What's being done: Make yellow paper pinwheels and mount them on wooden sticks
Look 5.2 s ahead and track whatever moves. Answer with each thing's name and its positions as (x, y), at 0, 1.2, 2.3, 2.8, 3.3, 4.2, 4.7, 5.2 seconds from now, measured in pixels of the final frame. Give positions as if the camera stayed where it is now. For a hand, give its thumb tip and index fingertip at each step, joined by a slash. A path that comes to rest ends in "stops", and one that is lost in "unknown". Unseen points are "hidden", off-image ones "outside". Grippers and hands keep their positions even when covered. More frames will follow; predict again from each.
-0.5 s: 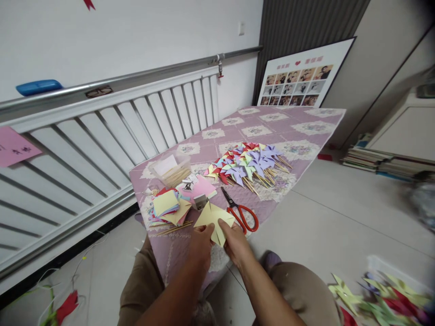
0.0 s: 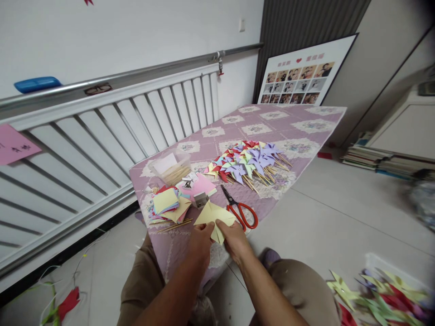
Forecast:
yellow paper pinwheel: (215, 218) (201, 216) (208, 221) (208, 222) (208, 224) (213, 232) (217, 225) (220, 220)
left hand: (213, 221)/(217, 223) (201, 219)/(201, 217) unknown
right hand: (214, 218)/(213, 214) (207, 235)/(207, 223) (215, 227)/(218, 234) (215, 227)/(218, 234) (227, 215)/(230, 210) (210, 237)/(206, 232) (214, 227)/(212, 223) (216, 221)/(215, 219)

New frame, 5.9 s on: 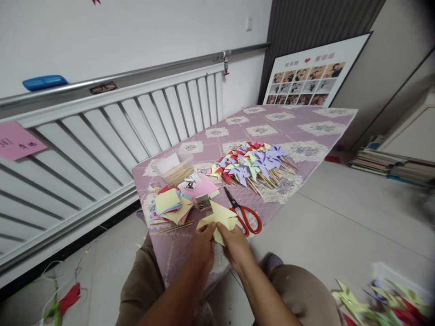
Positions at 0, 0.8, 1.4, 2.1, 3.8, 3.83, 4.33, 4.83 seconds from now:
yellow paper pinwheel: (219, 220) (211, 218) (198, 217) (204, 220) (200, 223) (200, 224) (197, 234) (203, 241)
left hand: (216, 223)/(216, 220) (207, 219)/(207, 215) (194, 217)/(194, 211) (204, 223)/(204, 219) (199, 224)/(199, 225) (199, 224)/(199, 225) (196, 233)/(199, 231) (199, 241)/(202, 243)
right hand: (216, 221)/(215, 218) (215, 220)/(214, 220) (210, 237)/(203, 227) (212, 232)/(210, 237) (223, 221)/(225, 229) (223, 221)/(225, 227) (217, 244)/(207, 237) (212, 243)/(212, 248)

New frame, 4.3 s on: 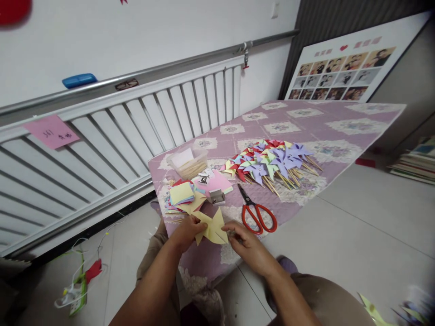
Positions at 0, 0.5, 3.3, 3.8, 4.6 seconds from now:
yellow paper pinwheel: (211, 226) (217, 233) (222, 236) (196, 227) (196, 223)
left hand: (210, 225)/(212, 224) (213, 234)/(215, 235) (221, 237)/(222, 239) (197, 225)/(199, 227) (195, 222)/(199, 222)
right hand: (230, 237)/(220, 229) (226, 236)/(225, 240) (222, 233)/(226, 209) (222, 225)/(221, 222) (215, 200)/(213, 203)

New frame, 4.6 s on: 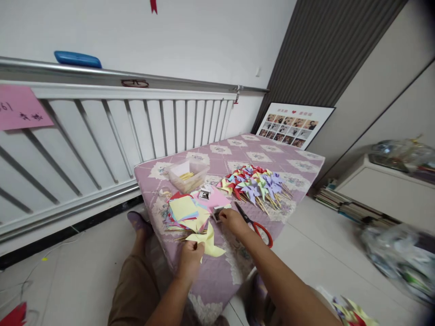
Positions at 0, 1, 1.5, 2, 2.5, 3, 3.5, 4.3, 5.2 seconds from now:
right hand: (222, 217)/(219, 220) (215, 213)/(217, 216) (224, 236)/(223, 242) (222, 237)/(220, 239) (223, 240)/(220, 244) (225, 232)/(226, 237) (210, 244)/(207, 246) (206, 245)/(205, 247) (206, 245)/(206, 250)

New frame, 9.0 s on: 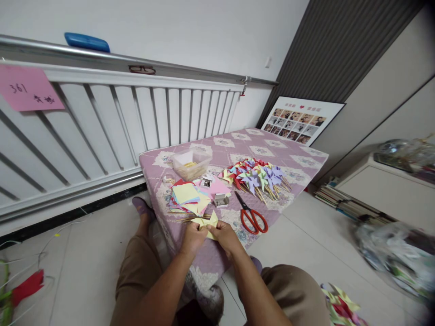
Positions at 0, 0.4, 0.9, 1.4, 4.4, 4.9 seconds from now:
right hand: (205, 226)/(204, 226) (205, 224)/(205, 226) (205, 224)/(205, 227) (206, 223)/(206, 227) (215, 221)/(215, 226) (208, 219)/(207, 213)

